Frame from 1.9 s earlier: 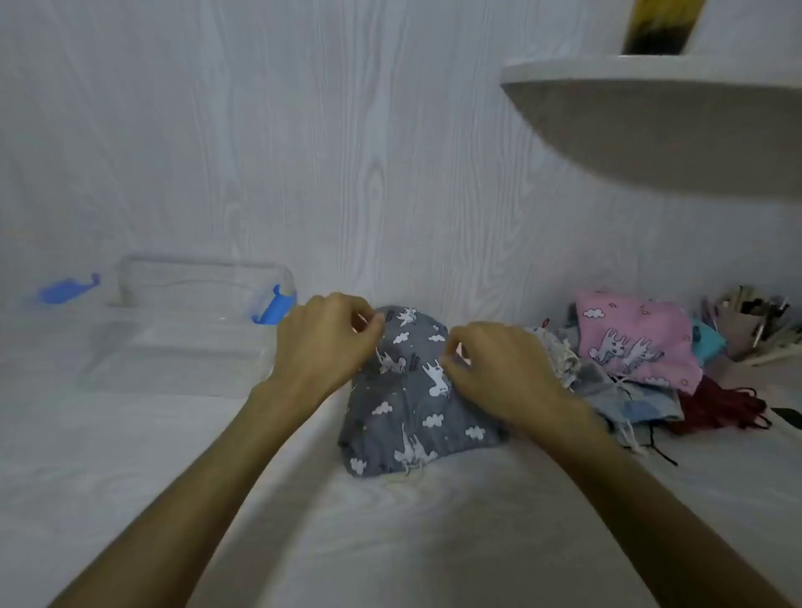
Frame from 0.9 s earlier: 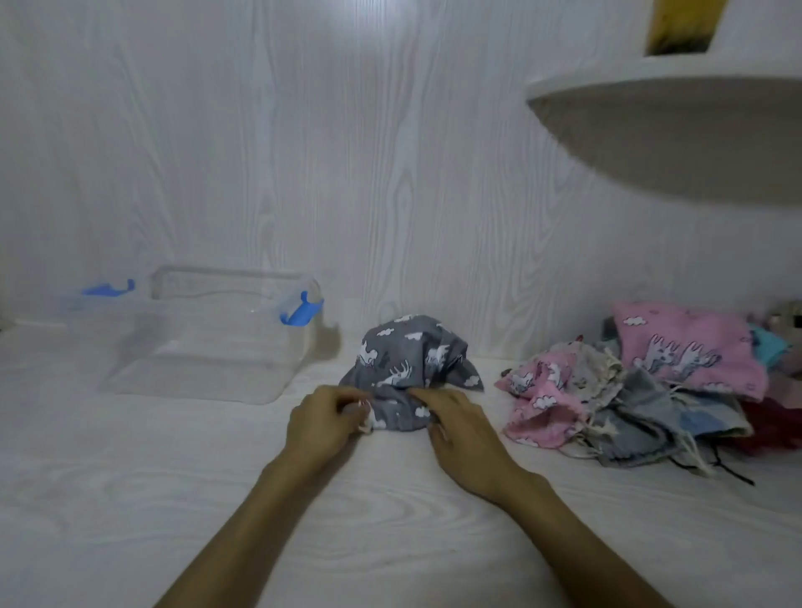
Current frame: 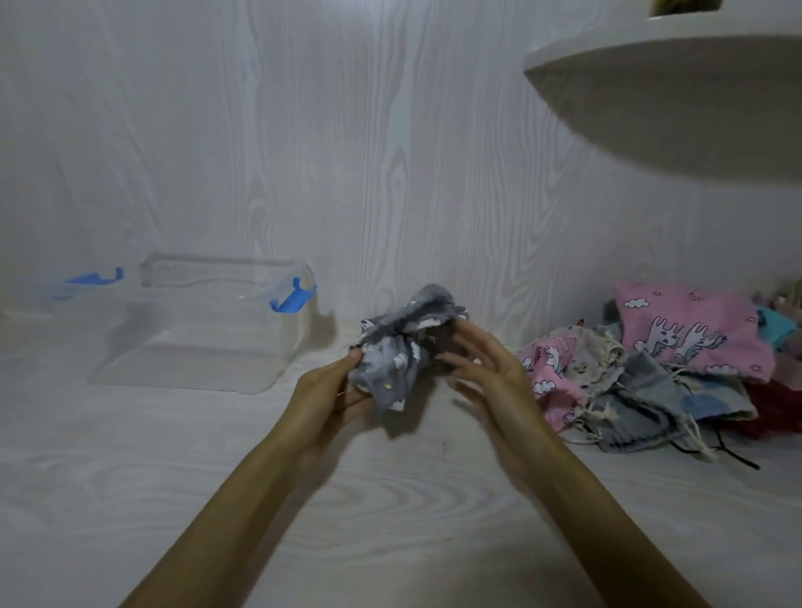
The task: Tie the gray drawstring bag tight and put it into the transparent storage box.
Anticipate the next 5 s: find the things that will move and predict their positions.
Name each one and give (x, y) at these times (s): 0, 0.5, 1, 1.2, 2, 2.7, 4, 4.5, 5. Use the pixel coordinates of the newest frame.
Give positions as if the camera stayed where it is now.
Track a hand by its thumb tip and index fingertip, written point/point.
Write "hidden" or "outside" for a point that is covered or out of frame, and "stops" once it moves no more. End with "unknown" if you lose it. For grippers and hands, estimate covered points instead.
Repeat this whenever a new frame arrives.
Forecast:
dark gray unicorn drawstring bag: (401, 347) (405, 382) (390, 394) (387, 391) (419, 400) (418, 396) (395, 383) (407, 310) (403, 361)
left hand: (361, 352)/(384, 359) (387, 359)/(409, 365) (348, 349)/(367, 379) (339, 345)/(372, 355) (261, 426)/(271, 440) (374, 380)/(387, 414) (384, 342)/(386, 367) (349, 233)/(361, 236) (374, 262)/(389, 267)
right hand: (448, 370)/(448, 324) (468, 337)/(457, 343) (429, 369)/(437, 407) (456, 363)/(450, 377) (603, 424)/(605, 445) (477, 377)/(478, 409) (411, 356)/(422, 373) (436, 242)/(435, 256) (435, 316)/(441, 333)

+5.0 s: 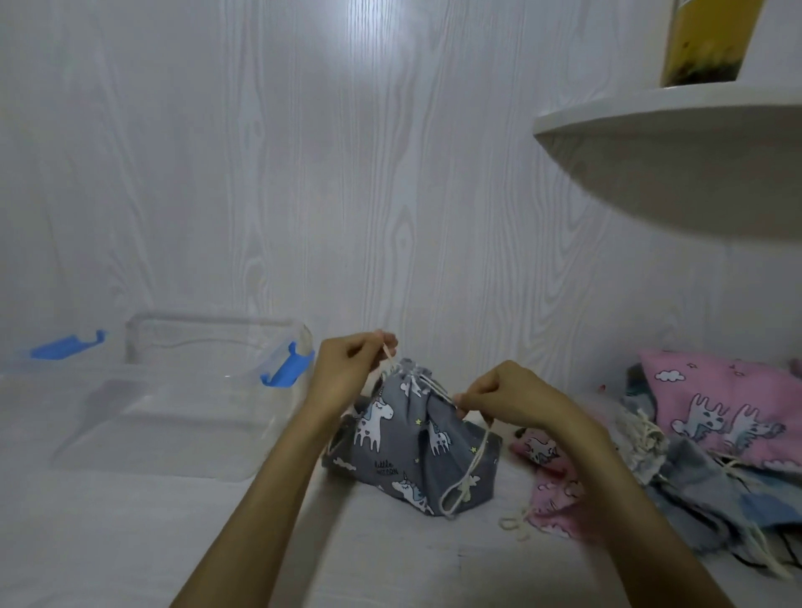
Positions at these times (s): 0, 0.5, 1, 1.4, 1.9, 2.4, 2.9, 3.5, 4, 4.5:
dark gray unicorn drawstring bag: (411, 448) (419, 477) (417, 491) (414, 481) (413, 466) (413, 474) (415, 470) (415, 469) (415, 466) (415, 459)
left hand: (378, 331)/(395, 336) (439, 407)/(446, 425) (454, 423)/(444, 465) (428, 399)/(440, 423) (413, 388)/(420, 380) (418, 403)/(420, 390) (432, 391)/(432, 375) (428, 386)/(434, 377) (423, 381)/(428, 372) (394, 361)/(403, 368)
right hand: (447, 393)/(453, 413) (474, 356)/(499, 392) (467, 384)/(440, 361) (444, 401)/(442, 404) (449, 366)/(437, 383) (426, 411)/(423, 417) (429, 392)/(423, 397) (509, 346)/(514, 345) (439, 394)/(430, 380) (463, 400)/(462, 404)

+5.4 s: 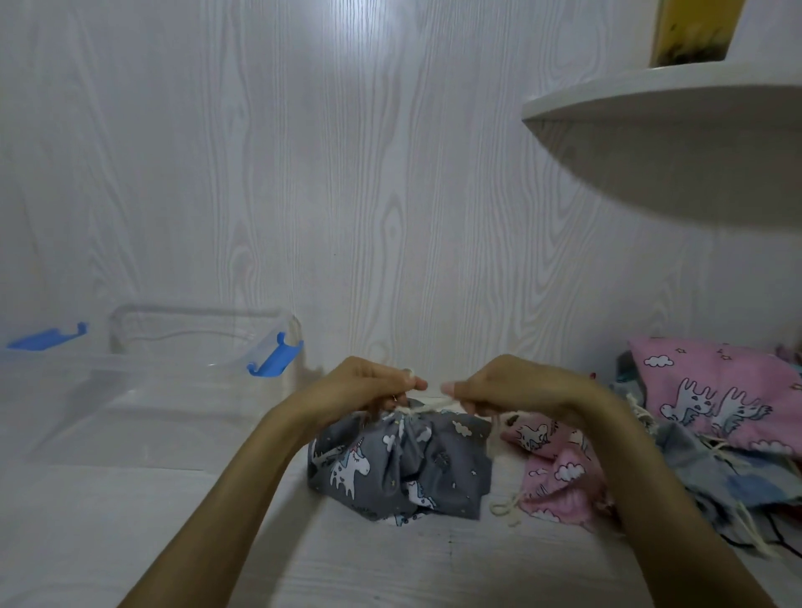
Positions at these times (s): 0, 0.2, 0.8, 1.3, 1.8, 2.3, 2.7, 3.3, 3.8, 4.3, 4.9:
dark gray unicorn drawstring bag: (401, 464) (405, 480) (409, 474) (405, 466) (405, 464) (407, 458) (408, 459) (407, 458) (408, 455) (406, 463) (402, 458)
left hand: (414, 380)/(428, 389) (449, 439)/(461, 455) (438, 386)/(456, 415) (421, 369)/(440, 395) (423, 374)/(432, 397) (421, 393)/(431, 381) (422, 381)/(419, 363) (428, 367)/(417, 365) (401, 381)/(389, 375) (374, 393)/(364, 389) (369, 472)/(371, 402)
right hand: (437, 389)/(468, 418) (462, 330)/(485, 360) (440, 404)/(430, 394) (515, 381)/(468, 343) (434, 377)/(438, 381) (424, 380)/(419, 371) (428, 390)/(425, 393) (421, 368)/(417, 372) (452, 384)/(459, 391) (428, 406)/(427, 413) (420, 468)/(414, 403)

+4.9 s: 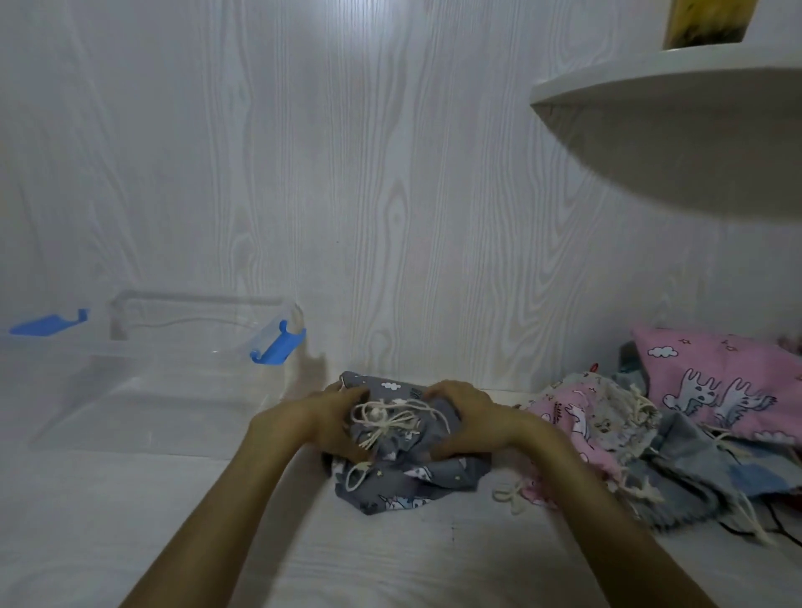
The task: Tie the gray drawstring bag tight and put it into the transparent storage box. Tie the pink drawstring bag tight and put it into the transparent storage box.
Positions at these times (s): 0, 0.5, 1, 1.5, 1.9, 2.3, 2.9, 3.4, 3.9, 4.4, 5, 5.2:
dark gray unicorn drawstring bag: (405, 445) (395, 431) (173, 288) (238, 384) (246, 403) stops
small pink unicorn drawstring bag: (566, 441) (566, 441) (566, 441) (566, 441) (566, 441) (582, 461) (426, 409) (399, 424) (407, 430) (415, 427) (414, 427) (416, 435)
cream patterned drawstring bag: (622, 416) (622, 416) (622, 416) (622, 416) (622, 416) (634, 407) (532, 438) stops
left hand: (373, 459)/(374, 390) (356, 415)/(336, 401) (115, 279)/(123, 257) (234, 336)/(208, 312) (302, 305)/(319, 282) (578, 494)/(551, 453) (387, 413)/(394, 417) (356, 465)/(354, 451) (351, 454)/(349, 461) (340, 450)/(332, 416) (393, 457)/(389, 470) (384, 464)/(381, 469)
right hand: (423, 456)/(417, 391) (431, 434)/(428, 427) (243, 290)/(227, 279) (304, 315)/(289, 306) (388, 339)/(359, 344) (562, 456)/(555, 396) (411, 445)/(404, 426) (472, 479)/(477, 468) (481, 456)/(483, 471) (540, 422)/(539, 418) (449, 447)/(447, 459) (448, 469)/(447, 480)

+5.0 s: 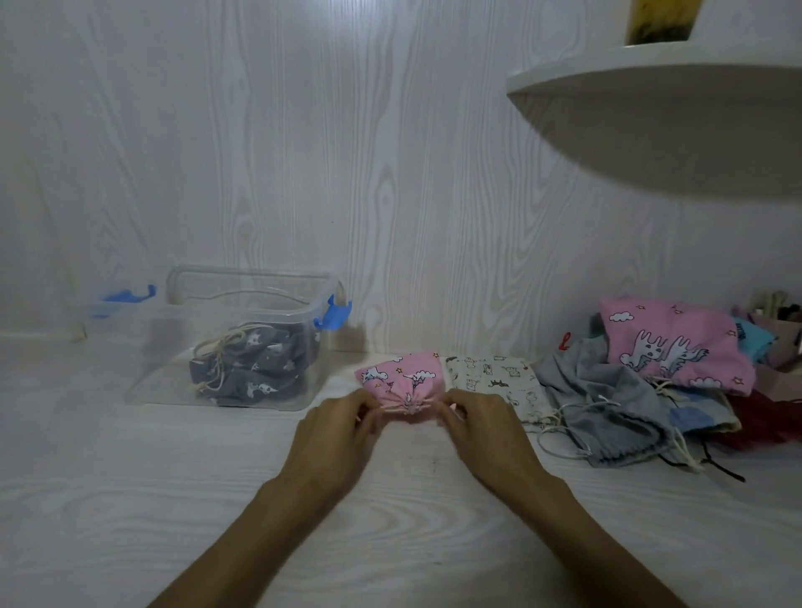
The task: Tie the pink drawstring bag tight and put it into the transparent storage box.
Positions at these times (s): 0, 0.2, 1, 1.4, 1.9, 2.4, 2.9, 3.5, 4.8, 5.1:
small pink unicorn drawstring bag: (401, 382) (403, 389) (401, 384) (415, 363) (407, 367) (405, 370) (412, 381) (415, 388) (410, 378) (414, 384)
left hand: (383, 407)/(380, 419) (375, 413)/(373, 419) (387, 395)/(404, 417) (402, 299)/(412, 312) (396, 306)/(398, 319) (396, 280)/(411, 286) (453, 319)/(455, 334) (449, 322)/(437, 353) (437, 322)/(440, 311) (433, 325)/(435, 310)
right hand: (431, 398)/(430, 409) (430, 416)/(430, 427) (405, 402)/(403, 392) (413, 336)/(412, 339) (416, 332)/(416, 330) (431, 328)/(433, 344) (465, 279)/(485, 314) (445, 328)/(435, 310) (434, 314)/(417, 306) (430, 324)/(417, 326)

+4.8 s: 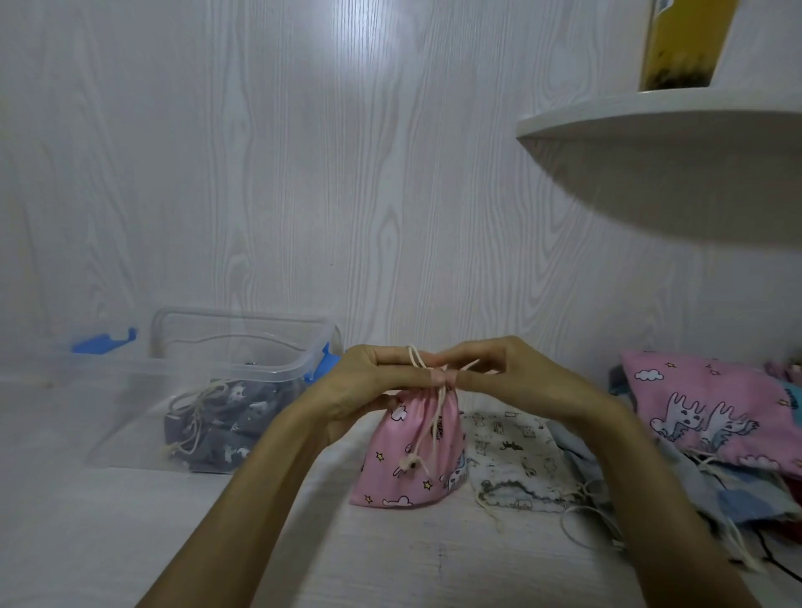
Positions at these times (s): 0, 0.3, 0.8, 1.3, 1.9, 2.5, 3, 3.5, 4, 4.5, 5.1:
small pink unicorn drawstring bag: (412, 451) (417, 459) (420, 475) (437, 455) (438, 453) (433, 458) (429, 447) (425, 446) (427, 467) (431, 469) (427, 454)
left hand: (445, 384)/(448, 372) (440, 389)/(443, 370) (425, 396)/(416, 391) (440, 366)/(430, 354) (439, 348)/(452, 361) (434, 339)/(452, 351) (414, 324)/(435, 334) (394, 326)/(417, 324) (457, 381)/(471, 410) (453, 370)/(460, 407) (435, 368)/(443, 368)
right hand: (442, 374)/(421, 364) (436, 386)/(422, 387) (432, 397)/(425, 403) (442, 372)/(430, 379) (454, 357)/(462, 358) (460, 320)/(477, 357) (464, 330)/(482, 366) (474, 364)/(486, 392) (476, 355)/(496, 390) (444, 394)/(443, 359) (473, 370)/(466, 377)

